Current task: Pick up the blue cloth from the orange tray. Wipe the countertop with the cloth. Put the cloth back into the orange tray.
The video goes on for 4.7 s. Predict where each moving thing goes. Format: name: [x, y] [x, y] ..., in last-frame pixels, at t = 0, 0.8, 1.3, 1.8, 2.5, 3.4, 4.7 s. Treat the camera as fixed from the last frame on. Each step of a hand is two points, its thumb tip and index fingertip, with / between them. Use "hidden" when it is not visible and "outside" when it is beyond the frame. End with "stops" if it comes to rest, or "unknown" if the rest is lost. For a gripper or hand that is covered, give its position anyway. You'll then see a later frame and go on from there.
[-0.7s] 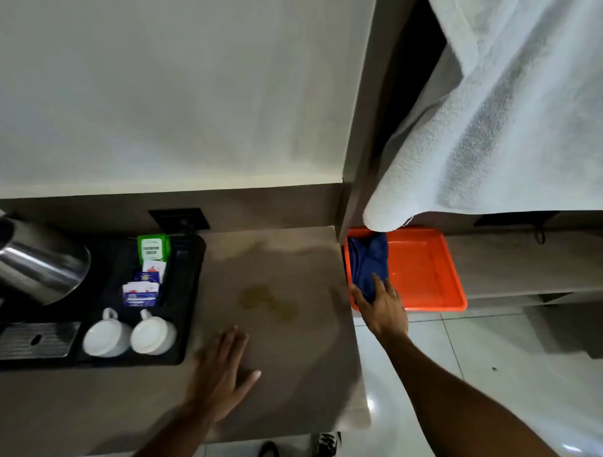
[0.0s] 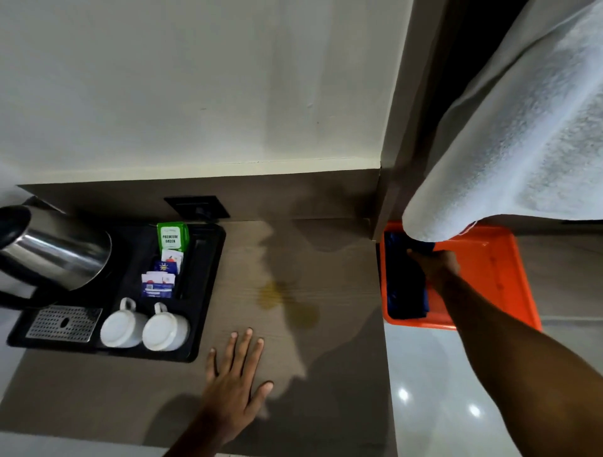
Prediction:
blue cloth: [407, 275] [345, 284] [325, 255] [283, 260] [305, 282] [337, 259] [407, 290]
left hand: [268, 374]/[253, 351] [259, 395]/[257, 348] [259, 397]/[255, 349] [261, 398]/[256, 349] [238, 401]/[237, 360] [236, 400]/[236, 360] [354, 317]/[346, 279]
right hand: [407, 252]/[421, 264] [301, 265]/[333, 252] [312, 287]/[313, 255] [242, 259]/[265, 245] [269, 299]/[281, 274] [309, 276]/[317, 254] [415, 253]/[402, 263]

